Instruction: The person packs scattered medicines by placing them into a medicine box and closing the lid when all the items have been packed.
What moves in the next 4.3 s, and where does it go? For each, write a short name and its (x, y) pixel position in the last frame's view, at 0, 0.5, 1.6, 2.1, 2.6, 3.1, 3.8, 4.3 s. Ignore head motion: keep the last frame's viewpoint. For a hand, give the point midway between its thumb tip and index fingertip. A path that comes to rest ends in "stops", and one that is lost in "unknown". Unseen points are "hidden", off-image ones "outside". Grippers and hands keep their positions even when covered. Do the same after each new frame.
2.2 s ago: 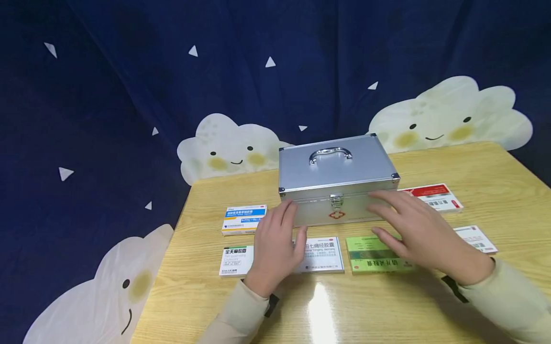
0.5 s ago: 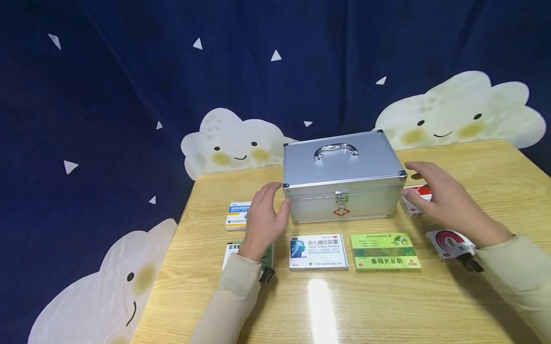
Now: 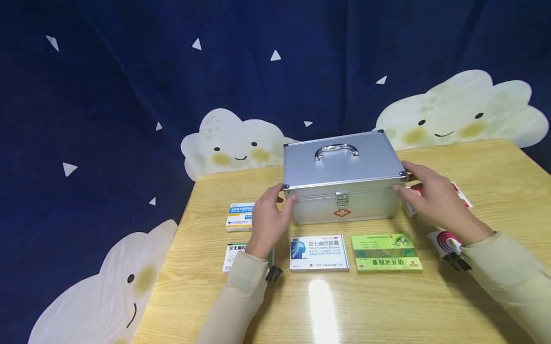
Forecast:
left hand: (294, 189) (293, 190) (293, 192) (291, 185) (289, 180) (287, 175) (287, 169) (285, 160)
right hand: (399, 173) (397, 174) (398, 182) (400, 175) (400, 168) (400, 164) (400, 159) (400, 150)

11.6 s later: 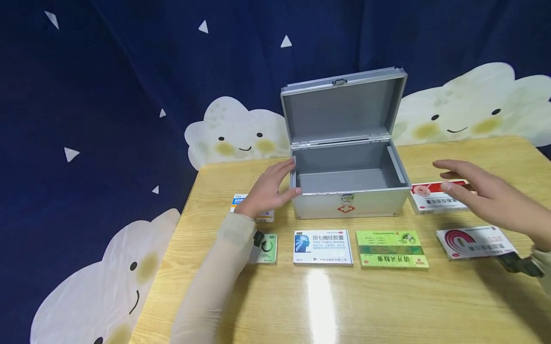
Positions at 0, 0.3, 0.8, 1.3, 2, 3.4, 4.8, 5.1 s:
right hand: (439, 176) (442, 188) (451, 201) (457, 205) (458, 199) (439, 196) (443, 196) (444, 196)

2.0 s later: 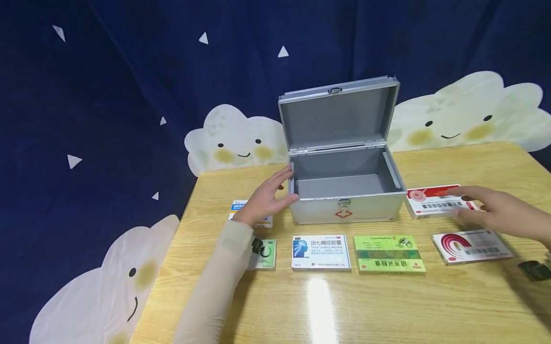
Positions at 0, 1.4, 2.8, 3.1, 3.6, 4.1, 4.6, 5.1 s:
red and white medicine carton with round pink picture: (439, 201) (438, 200) (440, 198) (440, 199) (440, 199) (440, 196) (447, 187) (448, 181)
right hand: (452, 203) (435, 200) (438, 200) (439, 200) (439, 200) (438, 196) (445, 185) (448, 180)

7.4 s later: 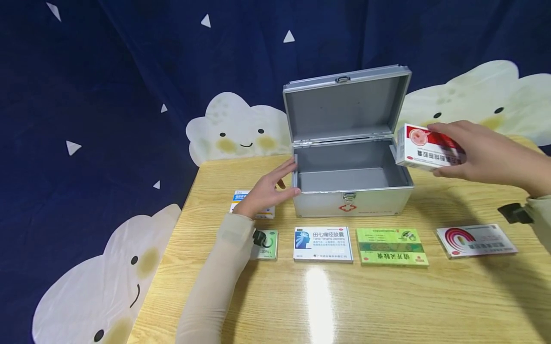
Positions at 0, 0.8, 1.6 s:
red and white medicine carton with round pink picture: (433, 150) (395, 144) (385, 140)
right hand: (432, 151) (391, 142) (382, 138)

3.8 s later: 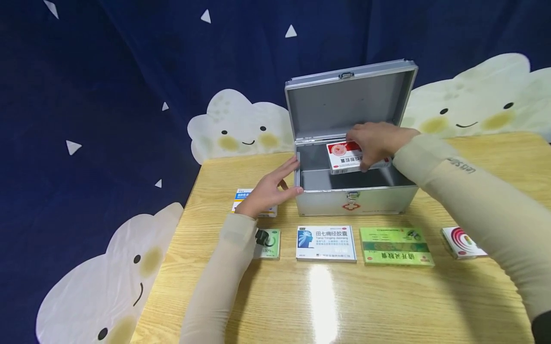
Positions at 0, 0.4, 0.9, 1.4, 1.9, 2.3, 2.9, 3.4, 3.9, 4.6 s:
red and white medicine carton with round pink picture: (357, 156) (354, 161) (354, 163) (355, 164) (356, 166) (358, 166) (359, 171) (356, 172) (356, 175) (360, 176)
right hand: (355, 157) (350, 159) (347, 162) (345, 162) (346, 166) (348, 166) (349, 166) (346, 168) (348, 170) (349, 172)

